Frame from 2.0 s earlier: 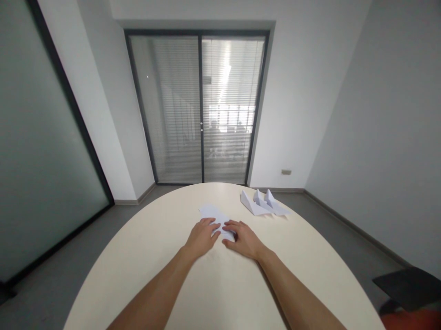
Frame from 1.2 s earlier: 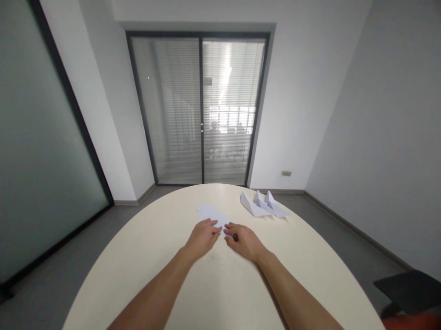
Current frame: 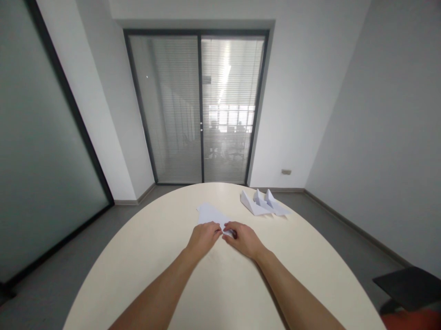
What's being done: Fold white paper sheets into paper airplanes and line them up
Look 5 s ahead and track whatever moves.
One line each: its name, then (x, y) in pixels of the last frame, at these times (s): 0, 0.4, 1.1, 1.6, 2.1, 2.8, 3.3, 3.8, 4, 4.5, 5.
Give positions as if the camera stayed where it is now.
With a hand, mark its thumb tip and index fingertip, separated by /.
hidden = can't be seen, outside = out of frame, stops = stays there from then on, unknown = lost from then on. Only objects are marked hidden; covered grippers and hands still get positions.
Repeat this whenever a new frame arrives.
white folded paper sheet: (216, 218) (216, 217) (218, 218) (216, 218) (221, 219) (228, 223) (223, 225) (225, 225) stops
left hand: (220, 232)/(221, 232) (222, 232)/(221, 232) (221, 233)/(225, 234) (220, 234)/(227, 232) (220, 233)/(219, 229) (216, 230)/(216, 228) (209, 226)/(214, 227) (212, 227)/(212, 231) (218, 230)/(215, 230) (215, 233)/(219, 229) (216, 233)/(220, 228)
right hand: (226, 236)/(223, 231) (228, 231)/(226, 233) (231, 228)/(228, 230) (230, 231)/(225, 232) (228, 236)/(221, 233) (229, 240)/(219, 237) (235, 227)/(232, 224) (238, 226)/(243, 215) (237, 227)/(241, 214) (241, 225)/(244, 220) (242, 227)/(244, 220)

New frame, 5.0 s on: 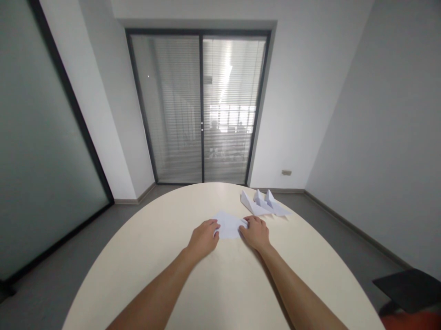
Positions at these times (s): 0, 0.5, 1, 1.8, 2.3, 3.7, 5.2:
left hand: (216, 232)/(220, 227) (224, 238)/(221, 227) stops
right hand: (243, 226)/(245, 220) (245, 224)/(243, 225) (248, 223)/(243, 221) (247, 222)/(243, 223) (244, 223)/(241, 225) (229, 232)/(229, 223) (236, 223)/(233, 222)

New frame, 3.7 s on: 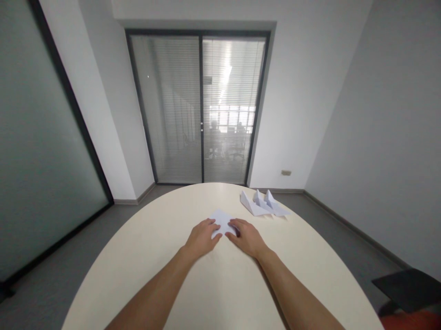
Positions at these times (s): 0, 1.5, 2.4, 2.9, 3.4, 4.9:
left hand: (220, 234)/(220, 227) (212, 224)/(214, 225) (203, 223)/(207, 223) (200, 223)/(206, 223) (195, 223)/(204, 219) (214, 227)/(214, 221)
right hand: (228, 233)/(228, 224) (235, 224)/(231, 222) (243, 223)/(240, 212) (243, 225)/(232, 211) (230, 231)/(224, 224) (231, 227)/(227, 227)

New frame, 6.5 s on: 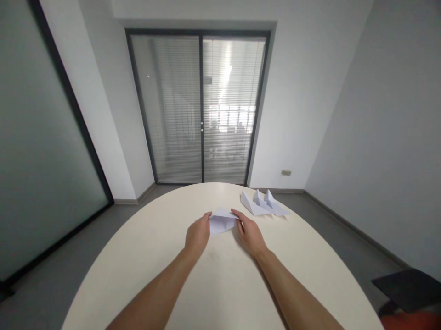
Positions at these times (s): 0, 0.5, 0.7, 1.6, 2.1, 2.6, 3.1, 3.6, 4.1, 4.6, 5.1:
white folded paper sheet: (222, 221) (218, 212) (217, 212) (221, 227) (223, 228) (225, 231) (228, 235) (230, 240) (226, 234) stops
left hand: (208, 219)/(211, 214) (212, 217)/(212, 203) (214, 218)/(203, 200) (212, 228)/(221, 220) (225, 240)/(228, 226) (230, 244)/(232, 229) (231, 248)/(236, 238) (234, 254)/(238, 235) (232, 248)/(230, 227) (229, 245)/(227, 226) (223, 228)/(224, 229)
right hand: (238, 221)/(231, 210) (231, 226)/(224, 210) (229, 229)/(220, 213) (224, 239)/(215, 229) (230, 232)/(225, 230) (234, 229)/(226, 225) (230, 224)/(225, 218) (231, 225)/(227, 220) (229, 229)/(223, 222) (230, 230)/(224, 224) (227, 226)/(222, 227)

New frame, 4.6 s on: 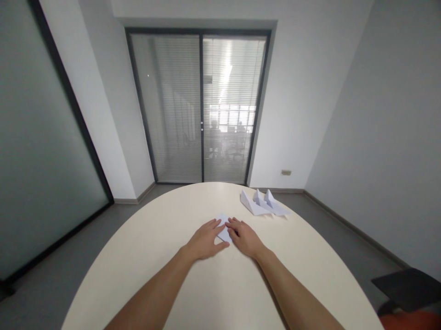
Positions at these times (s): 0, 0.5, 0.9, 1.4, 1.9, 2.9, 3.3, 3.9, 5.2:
left hand: (228, 245)/(227, 226) (222, 228)/(224, 229) (217, 222)/(217, 231) (217, 225)/(217, 229) (217, 229)/(222, 228) (211, 227)/(218, 220) (214, 231)/(222, 226) (216, 231)/(222, 223) (214, 220)/(218, 220)
right hand: (229, 230)/(223, 224) (226, 226)/(221, 227) (228, 223)/(225, 229) (229, 225)/(223, 226) (229, 229)/(226, 229) (234, 227)/(227, 221) (230, 230)/(225, 223) (233, 224)/(232, 222) (232, 222)/(233, 209)

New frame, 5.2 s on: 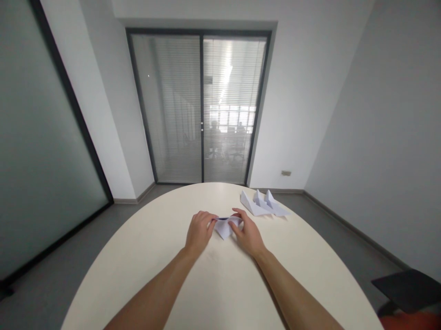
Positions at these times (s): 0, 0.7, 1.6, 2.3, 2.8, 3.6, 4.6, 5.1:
left hand: (215, 220)/(218, 220) (211, 223)/(217, 220) (220, 227)/(222, 222) (216, 225)/(216, 229) (215, 227)/(218, 218) (220, 230)/(223, 227) (222, 231)/(226, 229) (221, 230)/(226, 230)
right hand: (233, 223)/(233, 210) (237, 221)/(236, 208) (230, 233)/(225, 230) (232, 224)/(230, 218) (233, 227)/(228, 212) (225, 236)/(223, 222) (225, 233)/(224, 223) unknown

